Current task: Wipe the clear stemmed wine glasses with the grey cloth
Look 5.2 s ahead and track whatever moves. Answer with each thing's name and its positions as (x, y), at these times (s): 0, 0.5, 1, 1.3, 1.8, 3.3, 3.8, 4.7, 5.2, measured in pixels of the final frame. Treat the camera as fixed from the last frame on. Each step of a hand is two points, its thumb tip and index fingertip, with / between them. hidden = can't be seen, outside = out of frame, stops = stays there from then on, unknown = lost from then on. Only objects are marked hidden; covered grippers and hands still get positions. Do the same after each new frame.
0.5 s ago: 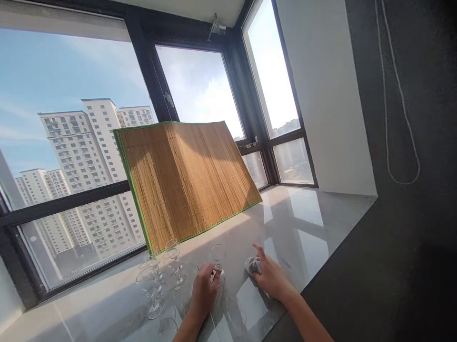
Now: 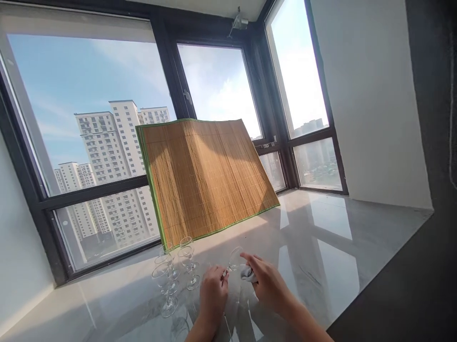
grey cloth: (249, 274) (271, 261) (264, 284) (261, 284) (266, 288) (265, 263) (266, 274) (263, 276) (256, 289)
clear stemmed wine glass: (235, 260) (250, 274) (250, 279) (247, 281) (247, 282) (253, 277) (242, 274) (237, 268) (213, 264)
left hand: (226, 273)/(230, 275) (233, 278)/(239, 282) (226, 279)/(238, 278) (228, 280)/(238, 282) (229, 283)/(240, 286) (240, 289)/(246, 288) (223, 278)/(233, 275) (244, 278)/(243, 285) (232, 268)/(231, 280)
right hand: (260, 282)/(240, 257) (267, 260)/(268, 242) (264, 282)/(253, 255) (264, 287)/(248, 255) (262, 285)/(250, 259) (268, 263)/(266, 247) (267, 273)/(262, 253) (266, 269)/(265, 248) (257, 282)/(252, 254)

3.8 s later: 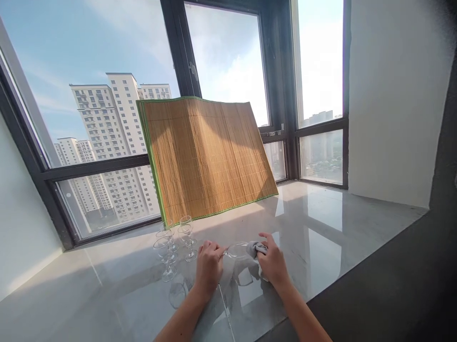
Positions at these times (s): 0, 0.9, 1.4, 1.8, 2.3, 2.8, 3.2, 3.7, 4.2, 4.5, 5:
grey cloth: (259, 253) (257, 254) (249, 264) (253, 258) (251, 259) (252, 260) (253, 261) (252, 261) (252, 262) (252, 261) (247, 254)
clear stemmed wine glass: (237, 251) (233, 246) (211, 241) (218, 239) (228, 228) (225, 224) stops
clear stemmed wine glass: hidden hidden hidden hidden hidden hidden hidden (170, 248) (177, 244) (217, 238) (232, 248)
left hand: (219, 254)/(228, 252) (239, 254)/(237, 260) (228, 246)/(226, 255) (225, 250)/(223, 255) (232, 261)/(233, 253) (232, 258)/(230, 248) (229, 255)/(231, 248) (193, 244)/(184, 250) (194, 242)/(187, 239) (217, 245)/(216, 233) (219, 253)/(227, 241)
right hand: (260, 252)/(257, 235) (260, 249)/(261, 230) (250, 258)/(248, 235) (255, 253)/(254, 235) (256, 254)/(254, 236) (256, 254)/(253, 236) (257, 256)/(253, 238) (256, 255)/(252, 237) (256, 256)/(252, 238) (255, 256)/(250, 238) (252, 253)/(251, 235)

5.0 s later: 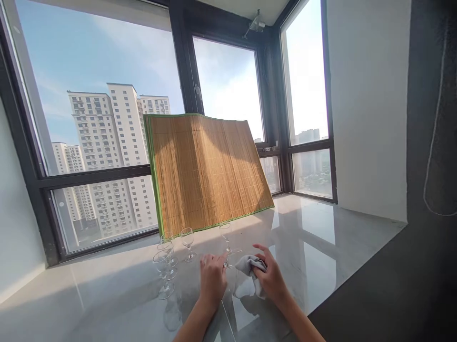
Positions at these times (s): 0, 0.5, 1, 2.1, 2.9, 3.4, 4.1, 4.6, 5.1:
clear stemmed wine glass: (235, 260) (234, 264) (237, 261) (240, 261) (243, 267) (241, 266) (221, 249) (224, 251) (232, 246)
left hand: (222, 267)/(230, 253) (219, 267)/(228, 256) (223, 268)/(230, 256) (225, 264)/(231, 260) (227, 267)/(237, 263) (224, 266)/(231, 267) (225, 267)/(225, 264) (228, 275)/(226, 274) (237, 277)/(238, 266)
right hand: (255, 265)/(253, 247) (255, 268)/(248, 247) (256, 267)/(250, 247) (257, 268)/(257, 241) (260, 273)/(251, 247) (253, 266)/(251, 249) (259, 262)/(257, 249) stops

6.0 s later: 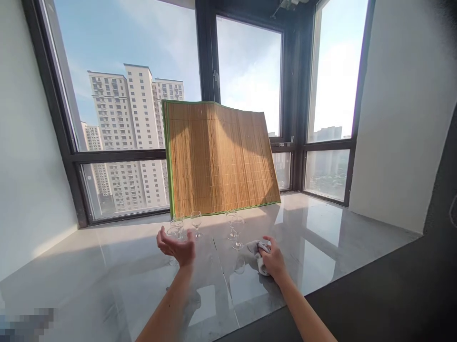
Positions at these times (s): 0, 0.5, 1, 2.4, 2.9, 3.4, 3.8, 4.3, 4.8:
clear stemmed wine glass: (174, 239) (213, 235) (242, 250) (240, 246) (244, 248) (254, 250) (241, 239) stops
left hand: (188, 229)/(164, 227) (217, 237)/(213, 231) (242, 250)/(235, 236) (233, 255)/(233, 248) (243, 262)/(245, 250) (247, 257)/(247, 255) (239, 253)/(240, 255) (238, 256)/(240, 253) (240, 258)/(241, 253)
right hand: (261, 246)/(262, 238) (261, 246)/(262, 238) (255, 250)/(255, 240) (257, 248)/(259, 239) (257, 249)/(258, 239) (266, 240)/(265, 230) (267, 238)/(271, 233) stops

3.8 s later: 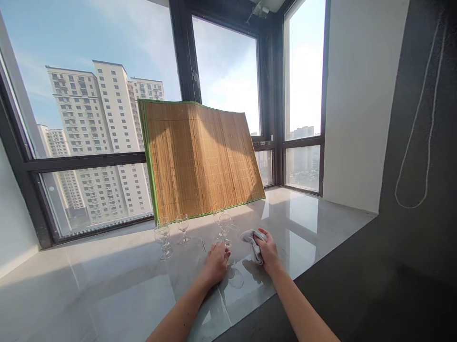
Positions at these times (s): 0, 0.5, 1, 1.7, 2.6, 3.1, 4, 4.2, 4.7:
clear stemmed wine glass: (163, 239) (163, 239) (163, 239) (163, 239) (163, 239) (163, 239) (163, 239) (161, 238) (184, 229)
left hand: (228, 252)/(229, 254) (227, 255)/(229, 252) (230, 257)/(231, 252) (230, 258)/(230, 252) (237, 265)/(241, 259) (238, 271)/(239, 254) (202, 235)/(203, 242) (169, 237)/(156, 238) (188, 234)/(184, 230)

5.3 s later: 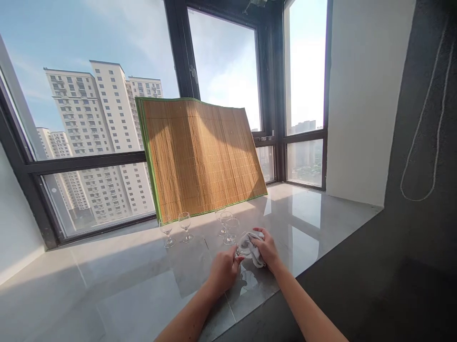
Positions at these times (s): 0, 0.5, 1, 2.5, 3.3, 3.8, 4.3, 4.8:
grey cloth: (252, 247) (257, 260) (260, 250) stops
clear stemmed wine glass: (214, 236) (240, 243) (250, 261) (207, 227) stops
clear stemmed wine glass: (185, 224) (185, 224) (185, 224) (185, 224) (186, 225) (189, 226) (192, 226) (251, 248)
right hand: (251, 237)/(252, 230) (253, 243)/(252, 236) (258, 236)/(262, 232) (258, 237)/(261, 233) (258, 238)/(261, 233) (258, 238)/(260, 233) (258, 237)/(260, 233) (259, 242)/(260, 232)

